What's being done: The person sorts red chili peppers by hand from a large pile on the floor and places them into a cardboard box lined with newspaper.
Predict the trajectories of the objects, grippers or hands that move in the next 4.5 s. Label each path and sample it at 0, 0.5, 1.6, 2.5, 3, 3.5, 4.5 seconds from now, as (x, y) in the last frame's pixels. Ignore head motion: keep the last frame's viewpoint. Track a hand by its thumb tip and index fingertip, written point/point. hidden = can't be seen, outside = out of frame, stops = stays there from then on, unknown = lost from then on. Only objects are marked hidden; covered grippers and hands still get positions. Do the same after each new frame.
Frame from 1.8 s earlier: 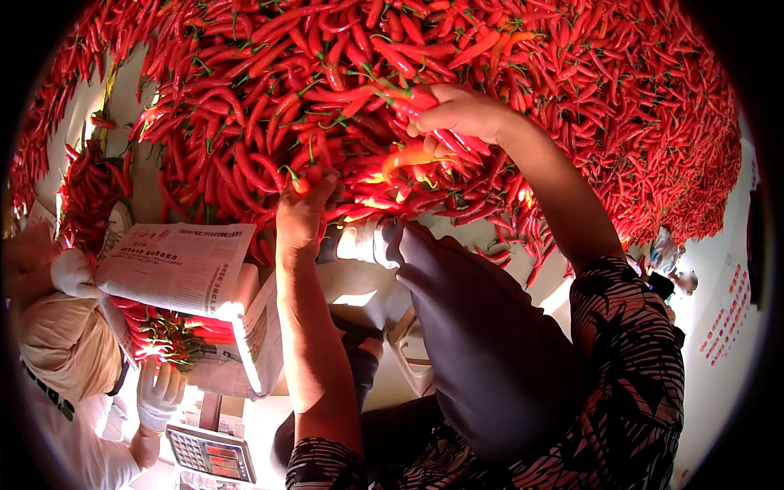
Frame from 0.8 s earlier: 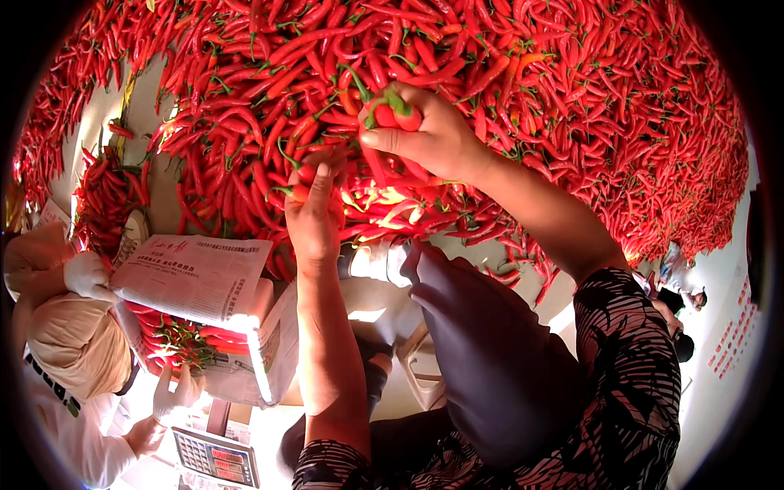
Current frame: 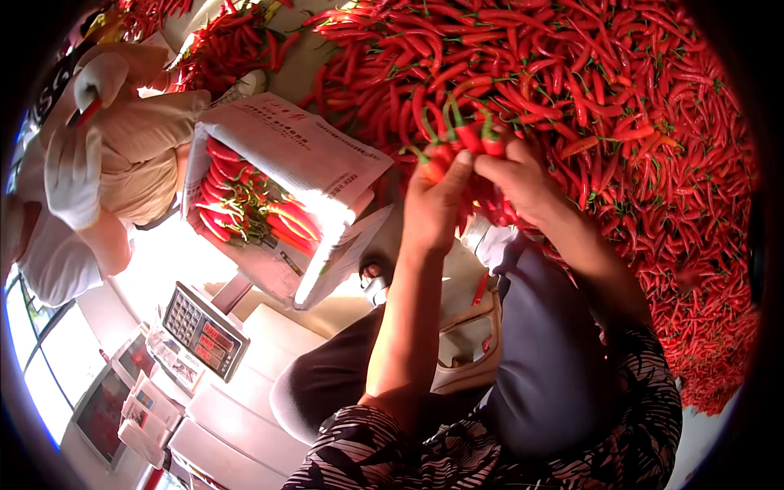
bunch of red chili peppers: (475, 142) (282, 242) hidden hidden hidden hidden hidden
small bunch of red chili peppers: (436, 162) (279, 253) hidden hidden hidden hidden hidden
bunch of red chili peppers: hidden hidden hidden (462, 102) (462, 136) (398, 144) (432, 137)
bunch of red chili peppers: hidden hidden hidden outside (568, 42) (534, 103) (498, 138)
left hand: (461, 152)/(470, 149) (261, 230)/(280, 226) (349, 128)/(343, 106) (470, 117)/(462, 113) (469, 140)/(478, 129) (408, 151)/(409, 153) (445, 163)/(433, 146)
right hand: (472, 157)/(460, 139) (260, 228)/(264, 213) (545, 14)/(540, 4) outside outside (536, 110)/(535, 94) (505, 151)/(499, 142)

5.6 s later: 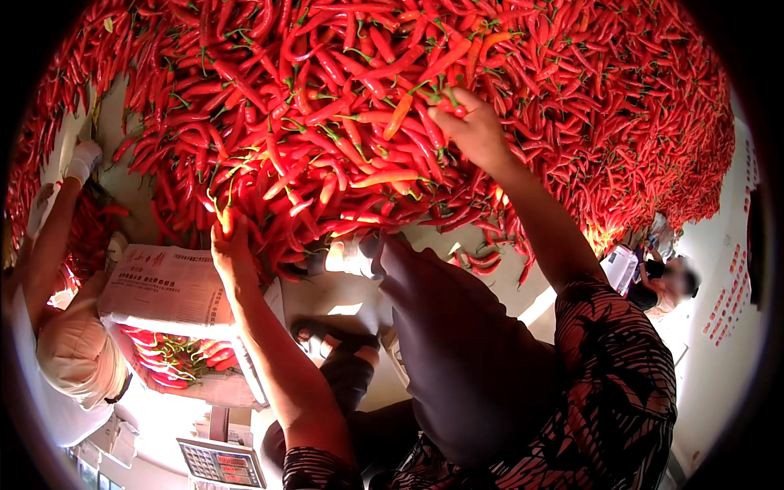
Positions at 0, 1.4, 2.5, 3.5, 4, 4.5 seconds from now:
bunch of red chili peppers: (228, 220) hidden hidden (293, 185) (304, 190) (317, 193)
bunch of red chili peppers: (446, 110) (436, 102) (442, 98) (385, 157) (364, 159) (382, 179)
left hand: (239, 217)/(234, 221) (322, 164)/(316, 156) (332, 174)/(341, 163) (275, 179)/(291, 161) (327, 190)/(325, 172) (340, 191)/(332, 178)
right hand: (429, 110)/(431, 101) (444, 138)/(439, 134) (448, 113)/(439, 96) (367, 147)/(376, 127) (366, 157)/(360, 141) (350, 172)/(345, 142)

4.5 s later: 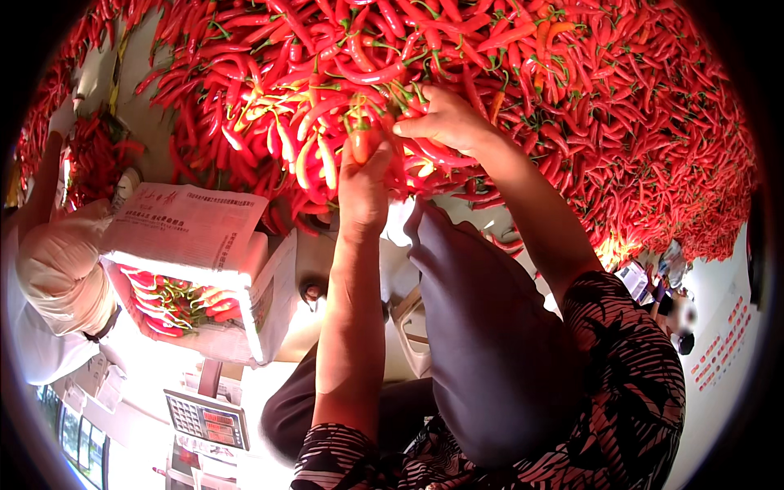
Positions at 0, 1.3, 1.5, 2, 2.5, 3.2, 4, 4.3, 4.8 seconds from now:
bunch of red chili peppers: (361, 142) (227, 308) (227, 303) (226, 316) hidden hidden hidden hidden hidden
bunch of red chili peppers: (429, 142) (240, 305) (239, 302) (227, 306) hidden hidden hidden hidden hidden
bunch of red chili peppers: hidden hidden hidden hidden hidden hidden (361, 91) (402, 70) (401, 80)
small bunch of red chili peppers: hidden hidden hidden hidden hidden (310, 113) (293, 86) (285, 75) (282, 162)
left hand: (387, 145)/(380, 130) (226, 304)/(222, 292) (229, 309)/(221, 310) (221, 324)/(224, 342) (287, 118)/(286, 118) (328, 115)/(324, 125) (299, 62)/(301, 33) (304, 79)/(295, 75) (275, 144)/(286, 144)
right hand: (398, 128)/(395, 98) (219, 292)/(218, 281) (213, 295)/(202, 279) (254, 247)/(240, 246) (363, 70)/(357, 66) (330, 36)/(341, 28) (334, 68)/(335, 56) (360, 10)/(358, 31) (382, 61)/(398, 51)

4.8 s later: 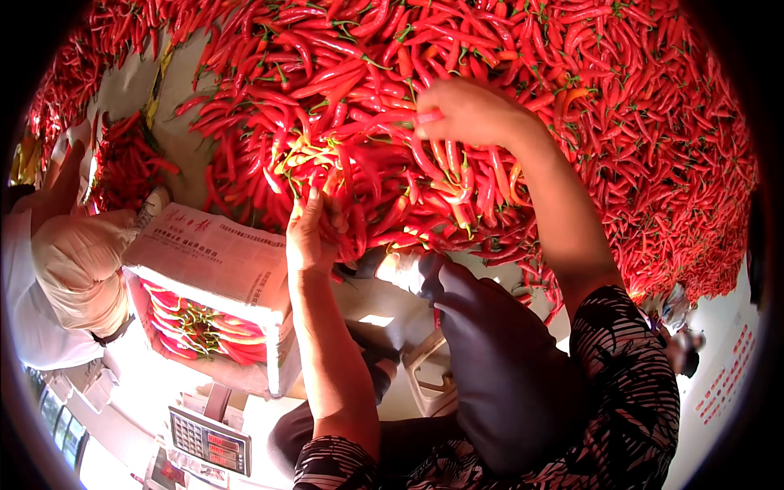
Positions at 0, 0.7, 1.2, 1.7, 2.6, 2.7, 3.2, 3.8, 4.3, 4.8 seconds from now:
bunch of red chili peppers: (441, 145) (380, 23) (366, 93) (443, 114) (495, 184) (472, 196) (343, 268) (240, 319) (236, 329) hidden
small bunch of red chili peppers: (323, 208) (352, 172) (342, 183) (326, 197) (339, 191) (353, 195) (318, 267) (232, 320) (229, 331) hidden
left hand: (318, 190)/(328, 191) (369, 171)/(348, 177) (342, 185)/(349, 178) (348, 217)/(341, 220) (364, 189)/(364, 200) (391, 189)/(396, 189) (350, 263)/(321, 222) (229, 297)/(229, 306) (222, 312)/(230, 332) (196, 258)/(188, 267)
right hand: (426, 125)/(440, 116) (352, 30)/(359, 16) (352, 95)/(342, 82) (418, 70)/(416, 75) (486, 145)/(480, 147) (464, 151)/(451, 162) (308, 226)/(318, 230) (443, 244)/(440, 239) (504, 184)/(493, 168) (536, 194)/(538, 182)

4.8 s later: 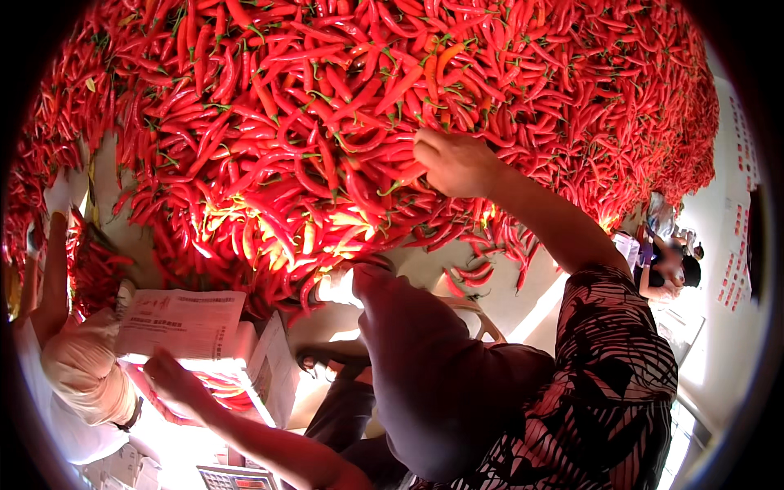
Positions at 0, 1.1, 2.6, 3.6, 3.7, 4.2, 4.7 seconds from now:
bunch of red-orange chili peppers: hidden (420, 54) (384, 124) (400, 96) (399, 106) (387, 173) (295, 223)
red chili pepper: hidden (334, 139) (322, 181) (316, 132) (306, 146) (302, 213) (274, 258)
left hand: (160, 343)/(159, 352) (336, 150)/(333, 145) (331, 183)/(335, 176) (318, 143)/(317, 121) (319, 157)/(325, 134) (323, 203)/(312, 187) (288, 244)/(275, 226)
right hand: (430, 171)/(427, 160) (412, 66)/(414, 54) (398, 155)/(390, 134) (381, 103)/(391, 100) (388, 108)/(390, 105) (376, 190)/(364, 181) (288, 242)/(276, 235)

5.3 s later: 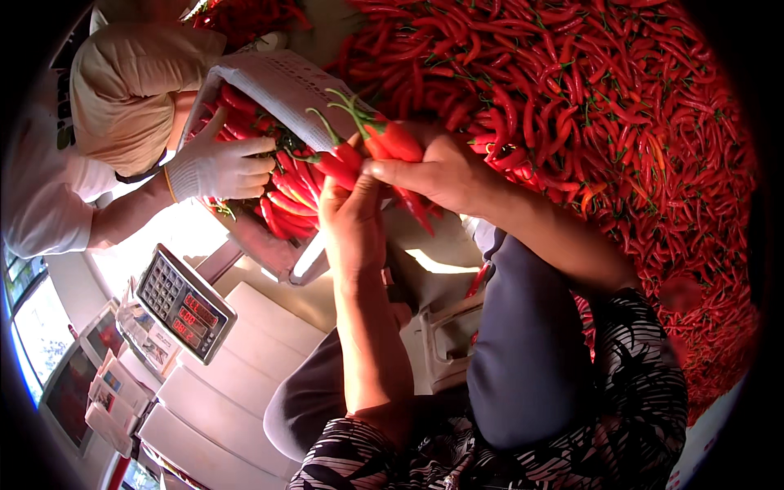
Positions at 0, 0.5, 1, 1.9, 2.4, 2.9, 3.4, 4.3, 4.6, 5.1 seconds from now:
bunch of red-orange chili peppers: (390, 149) (276, 206) (269, 211) hidden hidden hidden hidden hidden hidden hidden
red chili pepper: (336, 170) (257, 217) (262, 224) hidden hidden hidden hidden hidden hidden hidden
left hand: (365, 162)/(366, 136) (266, 219)/(262, 212) (271, 229)/(254, 232) (463, 144)/(467, 121) (460, 128)/(456, 118) (388, 90)/(367, 73) (377, 90)/(370, 81) (564, 196)/(597, 174) (537, 162)/(530, 159) (547, 155)/(540, 132)
right hand: (376, 168)/(368, 153) (270, 221)/(285, 221) (284, 212)/(289, 196) (560, 137)/(558, 129) (491, 155)/(492, 150) (508, 194)/(503, 181) (636, 184)/(638, 175) (580, 193)/(571, 184) (602, 148)/(594, 143) (599, 121)/(599, 110)

